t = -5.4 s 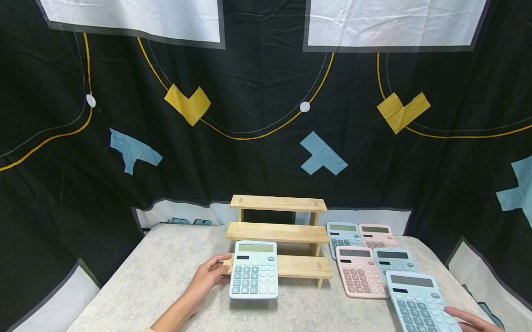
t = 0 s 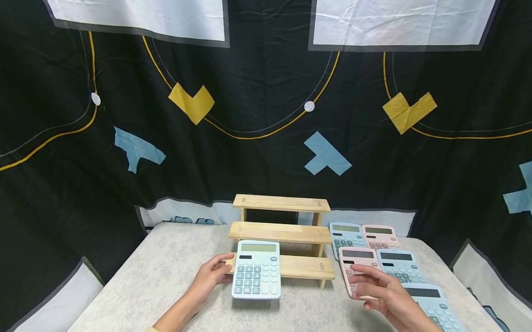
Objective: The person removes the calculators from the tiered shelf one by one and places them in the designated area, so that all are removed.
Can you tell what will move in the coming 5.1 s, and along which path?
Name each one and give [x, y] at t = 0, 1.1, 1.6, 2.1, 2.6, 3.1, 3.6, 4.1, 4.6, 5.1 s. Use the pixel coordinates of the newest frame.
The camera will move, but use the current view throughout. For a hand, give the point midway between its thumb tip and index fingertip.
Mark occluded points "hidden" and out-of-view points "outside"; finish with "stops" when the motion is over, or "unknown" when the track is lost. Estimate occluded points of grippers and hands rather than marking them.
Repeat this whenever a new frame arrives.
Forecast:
light blue calculator with green display: [257, 269] [257, 269] [257, 269] [257, 269] [257, 269] [256, 270] [257, 271] [263, 273] [274, 275] [293, 277]
right hand: [345, 272] [299, 266] [286, 270] [276, 275] [271, 279] [270, 279] [270, 281] [276, 283] [287, 286] [308, 290]

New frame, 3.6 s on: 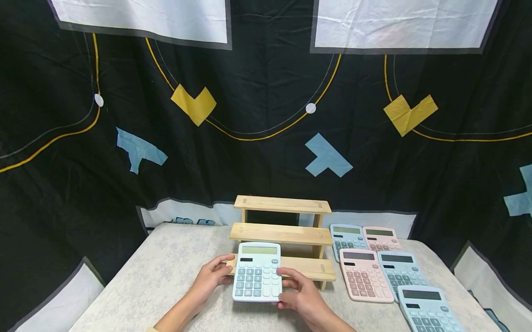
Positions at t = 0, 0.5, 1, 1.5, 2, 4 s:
light blue calculator with green display: [258, 272] [264, 274] [275, 276] [294, 279] [315, 285] hidden
right hand: [271, 282] [277, 284] [288, 287] [309, 291] [330, 298] unknown

